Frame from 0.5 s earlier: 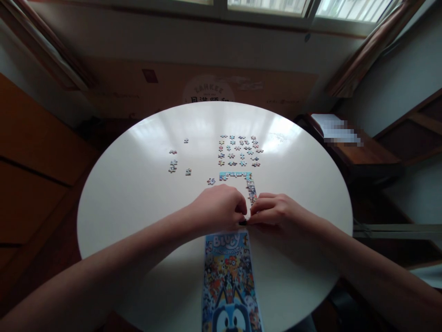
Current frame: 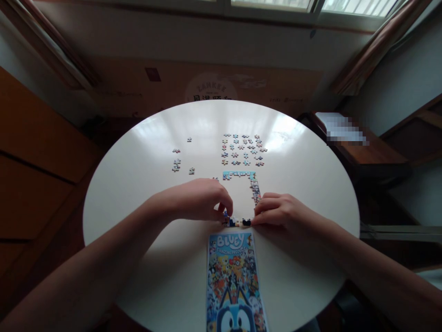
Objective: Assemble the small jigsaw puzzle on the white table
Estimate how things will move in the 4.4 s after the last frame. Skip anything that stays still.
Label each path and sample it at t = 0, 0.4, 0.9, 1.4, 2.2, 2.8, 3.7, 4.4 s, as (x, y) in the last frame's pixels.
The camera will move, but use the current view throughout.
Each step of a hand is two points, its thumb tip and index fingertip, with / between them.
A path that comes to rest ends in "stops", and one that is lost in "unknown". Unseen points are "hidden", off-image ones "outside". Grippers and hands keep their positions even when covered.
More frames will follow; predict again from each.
left hand: (221, 218)/(229, 222) (223, 224)/(233, 227) (224, 222)/(233, 227) (224, 223)/(233, 226) (218, 221)/(214, 216) (225, 223)/(210, 211) (150, 125)/(160, 126) (131, 136)/(129, 130)
right hand: (259, 228)/(252, 228) (258, 228)/(253, 228) (255, 229)/(243, 226) (256, 227)/(244, 224) (267, 223)/(270, 219) (272, 225)/(278, 221) (281, 158)/(280, 187) (276, 156)/(274, 179)

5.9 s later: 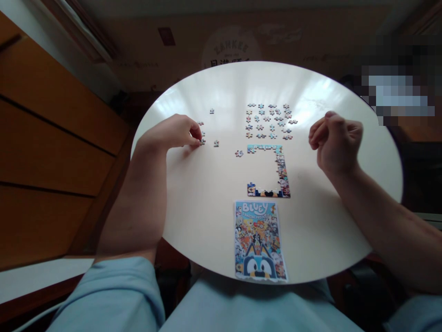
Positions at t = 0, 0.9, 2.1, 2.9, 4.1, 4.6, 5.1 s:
small blue edge puzzle piece: (211, 111) (211, 111) (211, 111) (211, 111) hidden (247, 130) (256, 166)
left hand: (197, 145)/(198, 143) (176, 114)/(180, 109) (184, 123)/(192, 119) (187, 121)/(195, 120) (211, 113)/(208, 109) (243, 129)/(245, 128) (257, 168)/(259, 163)
right hand: (330, 110)/(316, 143) (316, 128)/(311, 153) (314, 123)/(310, 151) (314, 122)/(311, 151) (315, 124)/(308, 149) (284, 148)/(278, 152) (263, 174)/(258, 175)

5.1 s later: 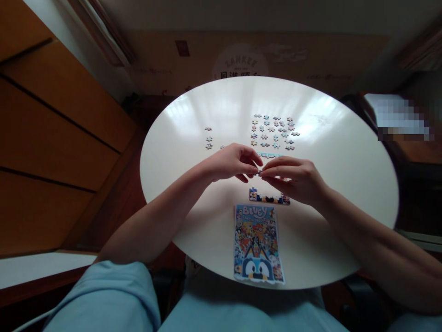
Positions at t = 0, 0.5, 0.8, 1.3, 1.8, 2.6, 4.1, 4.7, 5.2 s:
small blue edge puzzle piece: (259, 172) (253, 177) (251, 184) stops
purple and blue edge puzzle piece: (240, 159) (240, 159) (240, 159) (240, 159) (240, 159) (240, 159) (244, 159) (249, 163) (256, 174)
left hand: (260, 174)/(262, 169) (248, 174)/(248, 176) (249, 189)/(238, 189) (246, 190)/(236, 191) (246, 190)/(236, 190) (250, 182)/(236, 188) (243, 160)/(243, 158) (245, 163)/(250, 163) (257, 173)/(259, 168)
right hand: (266, 180)/(261, 180) (260, 182)/(257, 184) (258, 186)/(255, 188) (257, 189)/(253, 190) (256, 190)/(253, 191) (256, 188)/(252, 192) (260, 187)/(257, 190) (263, 179)/(257, 180) (259, 179)/(260, 178)

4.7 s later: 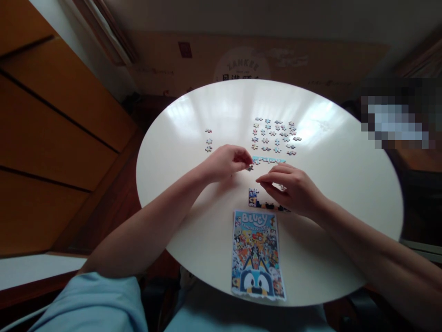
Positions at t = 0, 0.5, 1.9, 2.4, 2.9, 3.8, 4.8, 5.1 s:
purple and blue edge puzzle piece: (250, 167) (257, 179) (251, 187) stops
left hand: (246, 167)/(251, 168) (258, 178)/(260, 173) (248, 191)/(239, 187) (248, 190)/(239, 187) (249, 190)/(240, 189) (249, 190)/(238, 187) (204, 115)/(206, 130) (184, 123)/(190, 119)
right hand: (264, 184)/(258, 185) (260, 185)/(261, 184) (257, 190)/(253, 192) (260, 192)/(253, 190) (259, 193)/(255, 194) (261, 189)/(255, 192) (283, 168)/(284, 159) (305, 156)/(298, 152)

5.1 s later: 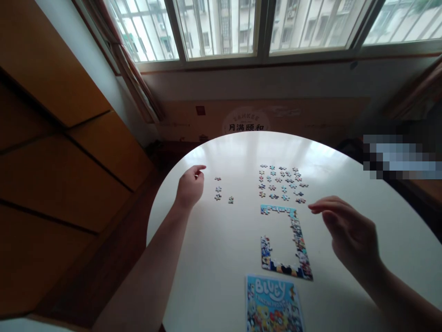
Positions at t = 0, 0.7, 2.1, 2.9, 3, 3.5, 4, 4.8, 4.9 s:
light blue edge puzzle piece: (218, 189) (221, 188) (272, 228) (274, 215) (268, 213) (264, 215) stops
left hand: (201, 175)/(205, 170) (219, 190)/(219, 188) (272, 230)/(274, 226) (249, 209)/(260, 204) (251, 211)/(263, 208) (249, 213)/(264, 211) (249, 211)/(263, 210) (220, 197)/(222, 190) (220, 200)/(223, 194)
right hand: (320, 215)/(311, 210) (325, 206)/(315, 208) (278, 233)/(275, 232) (277, 219)/(274, 220) (273, 218)/(270, 219) (269, 217)/(265, 219) (279, 208)/(272, 210) (273, 215)/(269, 218) (274, 215)/(270, 218)

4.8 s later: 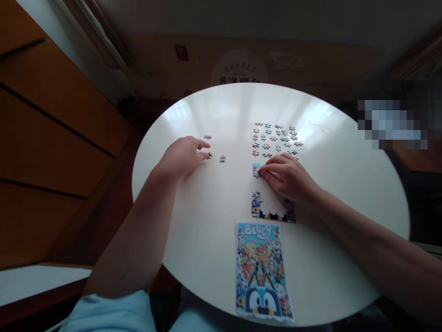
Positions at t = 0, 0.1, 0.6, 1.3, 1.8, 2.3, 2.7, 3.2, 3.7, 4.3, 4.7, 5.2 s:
dark multicolored puzzle piece: (208, 155) (208, 153) (210, 156) (255, 178) (233, 170) (222, 173) (221, 174) (218, 176) (218, 176) hidden hidden hidden
small greenish edge puzzle piece: (222, 159) (222, 159) (222, 159) (222, 159) (222, 159) (222, 159) (222, 159) (222, 159) (220, 156) (254, 172) (255, 175) (253, 177)
left hand: (207, 155)/(209, 148) (207, 158)/(210, 153) (209, 160)/(211, 158) (254, 179)/(256, 174) (233, 168)/(231, 167) (223, 172)/(221, 172) (218, 174)/(218, 173) (206, 152)/(206, 149) (222, 162)/(226, 160) (255, 177)/(256, 171) (257, 179)/(258, 173) (240, 169)/(254, 175)
right hand: (263, 171)/(258, 175) (263, 171)/(258, 174) (267, 167)/(260, 170) (260, 185)/(258, 185) (283, 161)/(281, 164) (275, 169)/(273, 171) (273, 169)/(272, 173) (274, 170)/(272, 172) (271, 170)/(269, 174) (260, 177)/(253, 177) (263, 180)/(256, 182) (260, 178)/(255, 182)

